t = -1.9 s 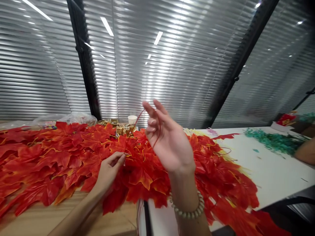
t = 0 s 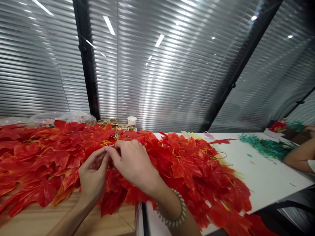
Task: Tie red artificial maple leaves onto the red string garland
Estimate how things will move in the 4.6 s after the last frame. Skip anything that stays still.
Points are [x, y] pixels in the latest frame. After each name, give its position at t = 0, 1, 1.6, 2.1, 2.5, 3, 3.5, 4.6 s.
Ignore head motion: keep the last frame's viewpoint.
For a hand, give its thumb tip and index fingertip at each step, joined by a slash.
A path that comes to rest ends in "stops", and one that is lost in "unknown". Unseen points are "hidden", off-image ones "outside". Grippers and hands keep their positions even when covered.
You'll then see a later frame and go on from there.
red garland string: [109, 149] [127, 148] [145, 132] [145, 125] [126, 120] [116, 127] [112, 149] [116, 152]
red artificial maple leaf: hidden [130, 126] [163, 104] [148, 101] [107, 119] [99, 132] [107, 134] [116, 137]
red artificial maple leaf: hidden [120, 148] [130, 122] [128, 137] [114, 170] [117, 176] [120, 175] [125, 182]
left hand: [110, 154]/[108, 148] [116, 153]/[115, 145] [115, 149]/[123, 150] [111, 163]/[113, 158] [100, 159]/[102, 150] [107, 152]/[110, 154] [109, 151]/[112, 156] [117, 158]/[119, 157]
right hand: [107, 147]/[114, 159] [124, 142]/[125, 150] [153, 117]/[150, 121] [147, 121]/[141, 123] [116, 147]/[101, 145] [111, 149]/[102, 150] [114, 148]/[115, 154] [118, 149]/[122, 155]

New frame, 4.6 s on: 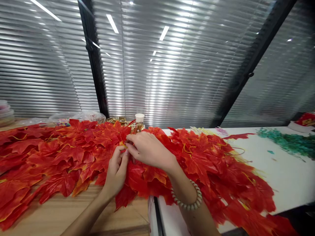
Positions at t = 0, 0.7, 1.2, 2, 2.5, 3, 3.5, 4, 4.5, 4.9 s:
red artificial maple leaf: [137, 176] [140, 173] [136, 175] [136, 175] [136, 176] [137, 176] [138, 177] [139, 178] [139, 179] [143, 182]
left hand: [128, 152]/[130, 152] [129, 152]/[130, 153] [127, 151]/[128, 153] [128, 152]/[130, 151] [129, 152]/[129, 155] [131, 152]/[130, 154] [132, 152]/[133, 151] [133, 151]/[134, 147] [134, 152]/[135, 148] [136, 156]/[136, 156]
right hand: [129, 144]/[133, 150] [127, 144]/[131, 150] [125, 143]/[130, 148] [128, 144]/[132, 149] [128, 144]/[131, 149] [130, 145]/[132, 150] [130, 145]/[132, 150] [131, 147]/[132, 151] [132, 148]/[131, 151] [130, 151]/[128, 155]

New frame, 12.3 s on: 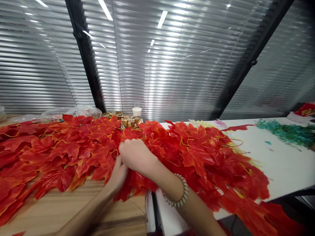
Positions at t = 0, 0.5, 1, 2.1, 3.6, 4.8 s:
red garland string: hidden hidden hidden [129, 162] [131, 145] [176, 108]
red artificial maple leaf: [118, 138] hidden hidden [126, 138] [125, 135] [128, 135]
red artificial maple leaf: [140, 181] [142, 185] [142, 184] [145, 181] [143, 185] [121, 173]
right hand: [125, 151]/[124, 155] [124, 155]/[123, 159] [126, 155]/[125, 161] [128, 155]/[128, 159] [130, 137]/[138, 142] [198, 96]/[206, 76]

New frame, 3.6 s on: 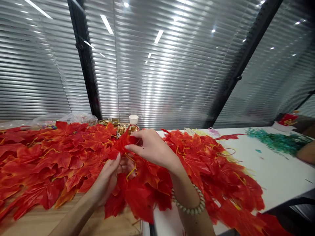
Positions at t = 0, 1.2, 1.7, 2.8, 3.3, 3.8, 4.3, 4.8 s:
red garland string: [128, 155] [172, 119] [184, 123] [164, 98] [119, 130] [127, 160] [112, 162] [116, 148]
red artificial maple leaf: [122, 144] [125, 144] [127, 148] [131, 116] [104, 124] [100, 137] hidden hidden
red artificial maple leaf: [140, 198] [116, 185] [130, 182] [126, 152] [65, 134] [67, 137] hidden hidden
left hand: [123, 155]/[131, 163] [129, 159]/[129, 163] [142, 193]/[141, 185] [125, 156]/[122, 152] [72, 139]/[67, 136] [79, 140]/[67, 130] [117, 157]/[107, 140] [116, 155]/[110, 140]
right hand: [127, 146]/[135, 151] [192, 109]/[198, 92] [201, 110]/[212, 97] [189, 112]/[180, 109] [164, 136]/[149, 136] [154, 159]/[127, 161] [131, 164]/[121, 169] unknown

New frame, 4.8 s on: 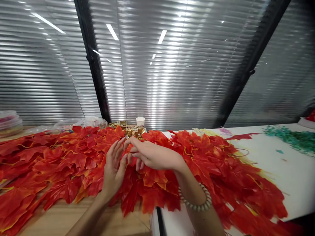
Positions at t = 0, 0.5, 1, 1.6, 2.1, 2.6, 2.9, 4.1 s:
red garland string: [125, 149] [116, 160] [110, 153] [109, 153] [122, 159] [126, 160] [124, 155] [108, 167]
left hand: [125, 156]/[119, 142] [101, 149]/[103, 147] [105, 148]/[107, 141] [83, 144]/[85, 144] [121, 161]/[125, 151] [129, 162]/[129, 160] [121, 155]/[121, 158] [58, 147]/[65, 156]

